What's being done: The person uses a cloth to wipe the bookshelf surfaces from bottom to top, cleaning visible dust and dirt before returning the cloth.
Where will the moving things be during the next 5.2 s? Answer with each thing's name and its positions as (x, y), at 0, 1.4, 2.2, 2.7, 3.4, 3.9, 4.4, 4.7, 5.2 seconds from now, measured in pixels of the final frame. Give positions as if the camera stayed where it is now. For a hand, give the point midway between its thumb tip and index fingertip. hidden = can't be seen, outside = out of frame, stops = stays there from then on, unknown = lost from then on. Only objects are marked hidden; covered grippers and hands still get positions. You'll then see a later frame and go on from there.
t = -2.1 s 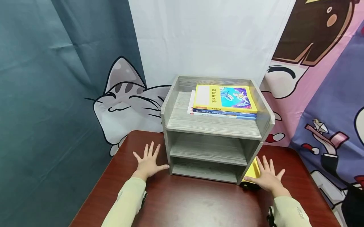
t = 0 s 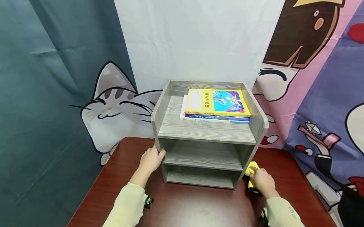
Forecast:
yellow and black cloth: (252, 176) (244, 202) (221, 185) (220, 182) (217, 182) (205, 179) (219, 182) stops
right hand: (252, 174) (238, 199) (221, 182) (220, 178) (216, 184) (204, 184) (218, 182) (217, 180) (217, 183)

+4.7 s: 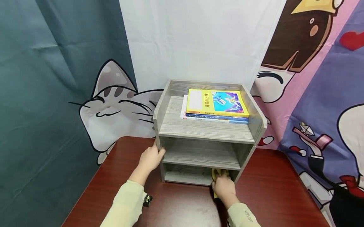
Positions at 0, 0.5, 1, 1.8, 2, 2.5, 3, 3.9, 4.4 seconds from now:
yellow and black cloth: (216, 180) (217, 182) (204, 181) (181, 177) (177, 177) (168, 178) (165, 181) stops
right hand: (215, 179) (215, 182) (200, 179) (177, 177) (174, 176) (167, 177) (166, 172) stops

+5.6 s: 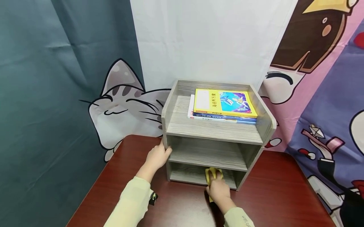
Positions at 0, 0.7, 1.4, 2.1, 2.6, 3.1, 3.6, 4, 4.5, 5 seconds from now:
yellow and black cloth: (212, 180) (224, 183) (223, 182) (231, 190) (232, 190) (236, 188) (239, 189) (244, 188) (237, 192) (237, 192)
left hand: (167, 143) (168, 143) (166, 143) (198, 183) (223, 182) (235, 182) (237, 184) (245, 182) (238, 185) (237, 182)
right hand: (208, 180) (223, 182) (223, 182) (251, 178) (269, 109) (266, 113) stops

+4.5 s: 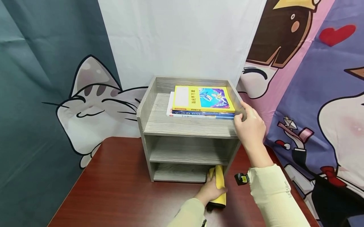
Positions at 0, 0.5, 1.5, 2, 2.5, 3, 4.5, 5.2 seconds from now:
yellow and black cloth: (219, 187) (219, 186) (219, 185) (216, 182) (214, 181) (213, 190) (217, 159) (227, 157)
left hand: (220, 180) (219, 177) (221, 180) (215, 179) (213, 178) (218, 185) (217, 158) (230, 151)

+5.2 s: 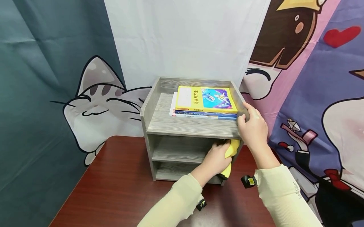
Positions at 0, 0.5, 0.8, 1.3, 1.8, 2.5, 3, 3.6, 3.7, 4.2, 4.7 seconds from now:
yellow and black cloth: (229, 158) (230, 159) (231, 151) (217, 155) (205, 154) (176, 151) (163, 151) (169, 151) (175, 151) (207, 153) (210, 156)
left hand: (231, 152) (230, 156) (230, 153) (222, 159) (211, 157) (180, 153) (166, 151) (175, 151) (180, 151) (213, 154) (214, 159)

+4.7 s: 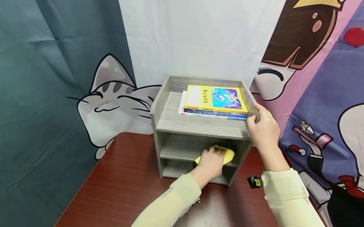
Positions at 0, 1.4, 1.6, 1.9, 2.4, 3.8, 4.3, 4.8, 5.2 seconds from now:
yellow and black cloth: (217, 156) (173, 150) (172, 152) (171, 153) (165, 152) (160, 146) (162, 146) (161, 145) (164, 148)
left hand: (222, 159) (171, 156) (170, 156) (162, 153) (154, 108) (158, 114) stops

